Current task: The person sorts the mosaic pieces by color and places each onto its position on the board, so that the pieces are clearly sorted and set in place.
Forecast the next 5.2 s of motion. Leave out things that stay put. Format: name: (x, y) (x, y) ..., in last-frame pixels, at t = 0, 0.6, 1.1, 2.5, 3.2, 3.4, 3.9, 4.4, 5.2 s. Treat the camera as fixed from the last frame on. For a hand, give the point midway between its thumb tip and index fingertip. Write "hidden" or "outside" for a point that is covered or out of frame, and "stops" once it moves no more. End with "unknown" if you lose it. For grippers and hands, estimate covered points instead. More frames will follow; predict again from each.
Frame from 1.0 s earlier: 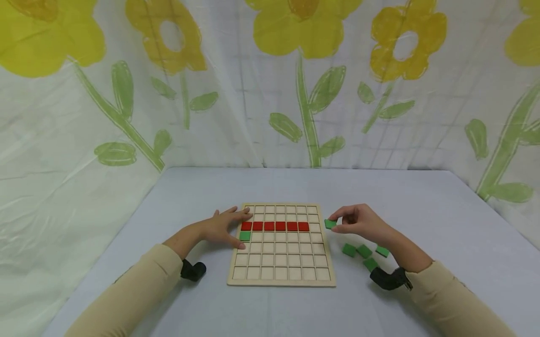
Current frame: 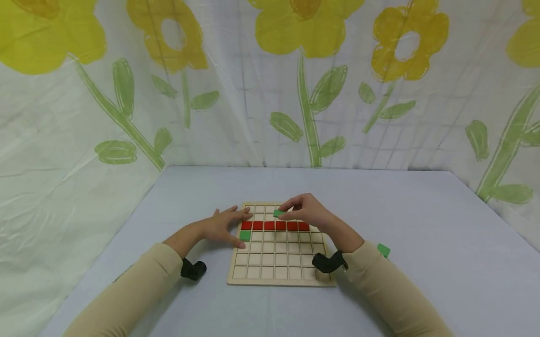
green square mosaic tile: (279, 213) (258, 221) (257, 227) (257, 234) stops
right hand: (276, 216) (255, 221) (252, 228) (251, 235) (252, 232) (256, 228) (278, 227) (307, 229) (347, 234)

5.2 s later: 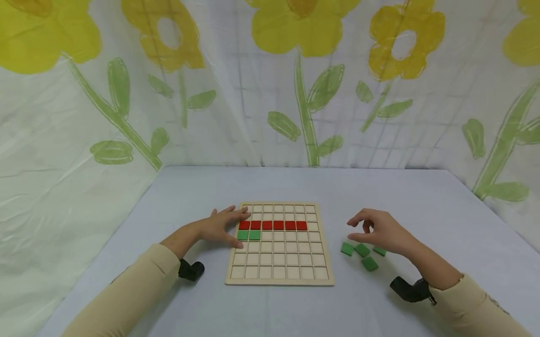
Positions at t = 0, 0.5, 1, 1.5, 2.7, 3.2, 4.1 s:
green square mosaic tile: (380, 251) (380, 251) (380, 251) (380, 251) (379, 248) (380, 248) (356, 227)
right hand: (345, 233) (368, 237) (381, 245) (385, 249) (380, 251) (379, 250) (354, 230)

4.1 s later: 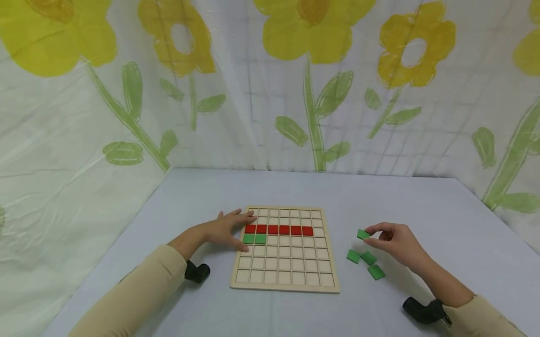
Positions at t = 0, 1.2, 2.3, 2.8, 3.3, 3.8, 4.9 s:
green square mosaic tile: (364, 234) (306, 221) (269, 226) (271, 233) (272, 236) stops
right hand: (361, 237) (304, 224) (264, 228) (267, 235) (268, 238) (268, 239) (293, 239)

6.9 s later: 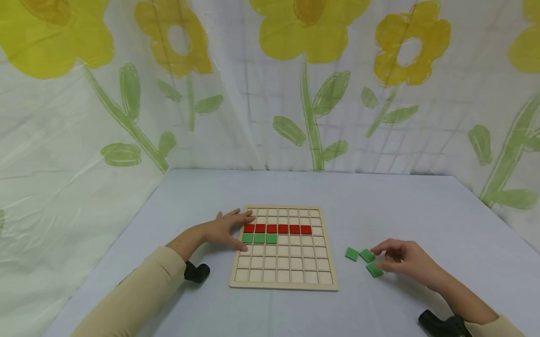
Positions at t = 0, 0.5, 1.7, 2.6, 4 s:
green square mosaic tile: (374, 270) (375, 269) (367, 256) (340, 244) (293, 229)
right hand: (371, 259) (372, 270) (367, 258) (337, 247) (290, 231)

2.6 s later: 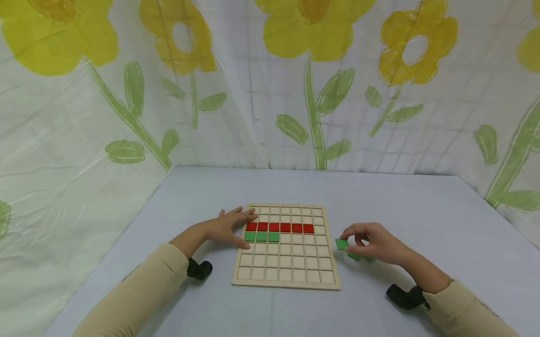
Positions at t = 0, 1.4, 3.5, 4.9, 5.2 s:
green square mosaic tile: (343, 243) (295, 228) (285, 238) stops
right hand: (340, 247) (292, 230) (301, 225) (367, 245) (367, 248)

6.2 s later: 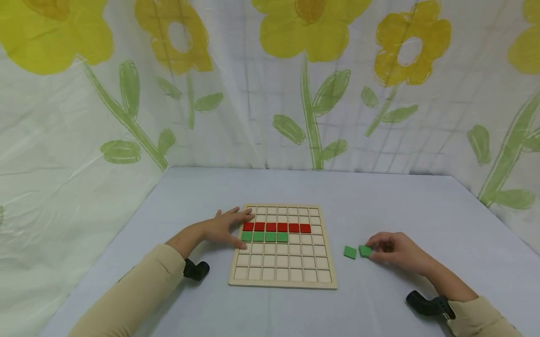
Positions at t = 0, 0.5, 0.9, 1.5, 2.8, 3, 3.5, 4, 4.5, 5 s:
green square mosaic tile: (365, 251) (364, 241) (354, 231) (333, 225) (292, 228) (292, 231) (294, 235) stops
right hand: (365, 252) (363, 244) (353, 234) (332, 228) (291, 230) (290, 233) (293, 238) (295, 236) (316, 229) (336, 237)

